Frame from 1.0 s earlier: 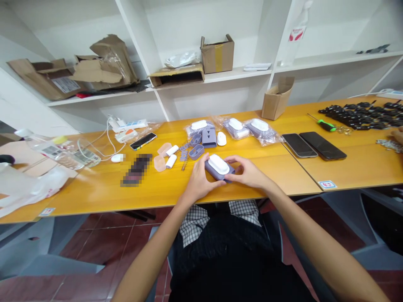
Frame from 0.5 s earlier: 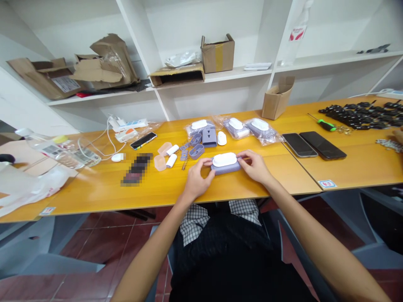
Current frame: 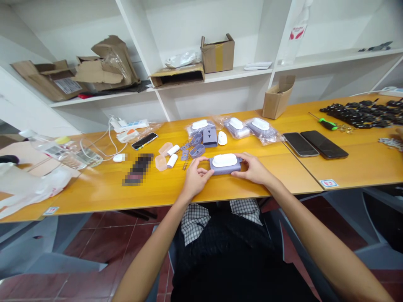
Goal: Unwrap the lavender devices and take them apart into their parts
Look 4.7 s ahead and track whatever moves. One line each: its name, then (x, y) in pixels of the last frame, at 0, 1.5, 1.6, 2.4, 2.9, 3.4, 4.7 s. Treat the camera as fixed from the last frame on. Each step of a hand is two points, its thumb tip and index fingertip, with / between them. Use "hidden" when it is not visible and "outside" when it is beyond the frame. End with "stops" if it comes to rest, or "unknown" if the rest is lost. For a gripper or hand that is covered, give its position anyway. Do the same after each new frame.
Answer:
lavender device shell: (225, 167) (224, 171) (224, 172) (219, 178) (220, 179) (221, 178) (223, 181)
white oval cap: (224, 160) (223, 164) (222, 164) (218, 171) (219, 171) (221, 170) (222, 173)
left hand: (213, 171)/(209, 161) (214, 171)/(215, 173) (214, 171)/(214, 169) (226, 193)/(217, 156) (226, 192)/(219, 162) (224, 184)/(215, 155) (221, 188)/(221, 159)
right hand: (231, 173)/(230, 156) (233, 166)/(229, 158) (233, 166)/(228, 158) (220, 182)/(215, 180) (222, 175)/(221, 181) (228, 182)/(214, 158) (226, 187)/(216, 160)

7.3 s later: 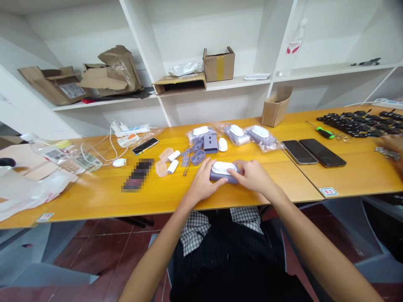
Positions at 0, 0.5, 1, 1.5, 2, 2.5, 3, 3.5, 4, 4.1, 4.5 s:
left hand: (226, 180)/(217, 161) (223, 181)/(216, 162) (225, 194)/(217, 159) (223, 195)/(219, 160) (222, 194)/(222, 163) (226, 189)/(218, 160) (223, 179)/(213, 162) (222, 180)/(215, 168) (223, 181)/(216, 168) stops
right hand: (228, 170)/(231, 167) (233, 161)/(242, 174) (232, 194)/(222, 164) (229, 196)/(219, 161) (231, 191)/(220, 165) (231, 181)/(226, 160) (233, 166)/(231, 159) (227, 173)/(225, 166) (232, 167)/(228, 160) (231, 168)/(226, 162) (229, 168)/(226, 170)

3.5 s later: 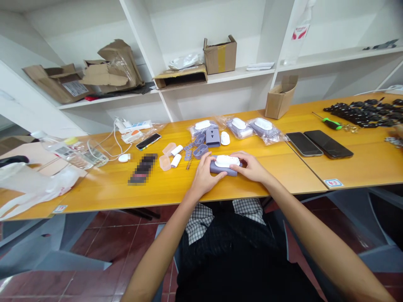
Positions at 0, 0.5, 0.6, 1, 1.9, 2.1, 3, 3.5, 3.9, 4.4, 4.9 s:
lavender device shell: (224, 168) (225, 167) (225, 167) (224, 168) (224, 169) (224, 168) (226, 168) (228, 168) (221, 161) (222, 155) (218, 152)
white oval cap: (227, 161) (227, 159) (227, 160) (226, 161) (226, 160) (227, 159) (231, 157) (233, 152) (238, 154) (233, 152) (232, 147)
left hand: (225, 173)/(217, 161) (225, 174)/(218, 161) (225, 174)/(218, 160) (228, 176)/(219, 159) (229, 174)/(220, 160) (229, 175)/(219, 160) (222, 175)/(226, 161) (219, 174)/(224, 159) (214, 171)/(217, 159) (227, 175)/(224, 160) (226, 173)/(221, 155)
right hand: (229, 166)/(227, 159) (234, 160)/(230, 153) (233, 161)/(228, 155) (231, 161)/(228, 163) (232, 160)/(229, 160) (230, 161)/(234, 162) (226, 163)/(233, 170) (234, 155)/(237, 164) (241, 153)/(249, 162) (238, 161)/(238, 163) (237, 162)/(231, 155)

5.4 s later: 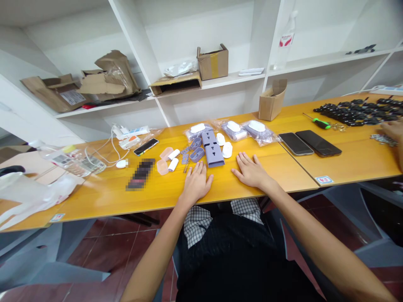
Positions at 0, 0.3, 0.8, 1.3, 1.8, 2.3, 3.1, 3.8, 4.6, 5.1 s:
lavender device with white top: (258, 130) (258, 130) (258, 130) (258, 130) (258, 130) (258, 130) (263, 138) (257, 166) (236, 172) (234, 172)
clear plastic bag: (262, 133) (262, 133) (262, 133) (262, 133) (262, 133) (262, 133) (265, 141) (253, 176) (233, 180) (231, 179)

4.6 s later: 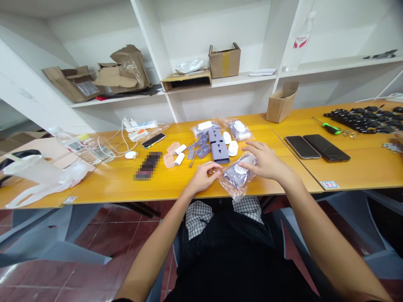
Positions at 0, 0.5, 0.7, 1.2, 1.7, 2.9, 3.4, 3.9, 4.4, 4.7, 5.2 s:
lavender device with white top: (241, 169) (239, 169) (241, 168) (244, 166) (247, 166) (232, 173) (232, 173) (232, 174) (231, 175) (228, 175) (233, 170)
clear plastic bag: (238, 176) (235, 175) (237, 173) (239, 170) (243, 170) (246, 167) (268, 140) (291, 112) (195, 123) (189, 129) (175, 135)
left hand: (220, 172)/(223, 170) (218, 169)/(217, 167) (217, 171)/(219, 163) (220, 174)/(224, 176) (219, 177)/(225, 172) (225, 188)/(226, 167) (226, 188)/(226, 168) (225, 188)/(226, 168) (226, 189)/(227, 168) (226, 189)/(227, 168) (226, 183)/(223, 162)
right hand: (239, 163)/(240, 152) (239, 163)/(239, 162) (241, 160)/(244, 160) (243, 158)/(245, 158) (251, 177)/(244, 156) (260, 164)/(259, 160) unknown

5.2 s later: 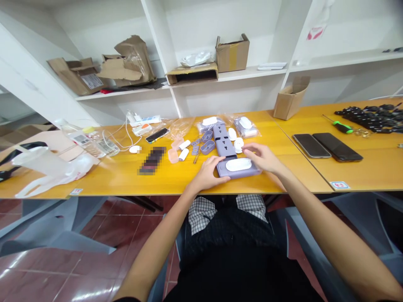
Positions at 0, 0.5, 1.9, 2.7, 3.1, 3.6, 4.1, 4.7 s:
lavender device with white top: (239, 167) (239, 165) (227, 157) (228, 153) (228, 153) (235, 155) (254, 160) (249, 161)
left hand: (231, 179)/(229, 159) (218, 162)/(219, 155) (206, 156)/(202, 149) (206, 163)/(204, 155) (209, 167)/(206, 157) (218, 173)/(221, 168) (239, 181)/(242, 181) (233, 175)/(236, 176)
right hand: (243, 151)/(240, 150) (262, 163)/(257, 150) (237, 165)/(234, 150) (247, 166)/(248, 150) (246, 166)/(248, 152) (256, 157)/(254, 151) (269, 148)/(263, 153) (250, 172)/(249, 155)

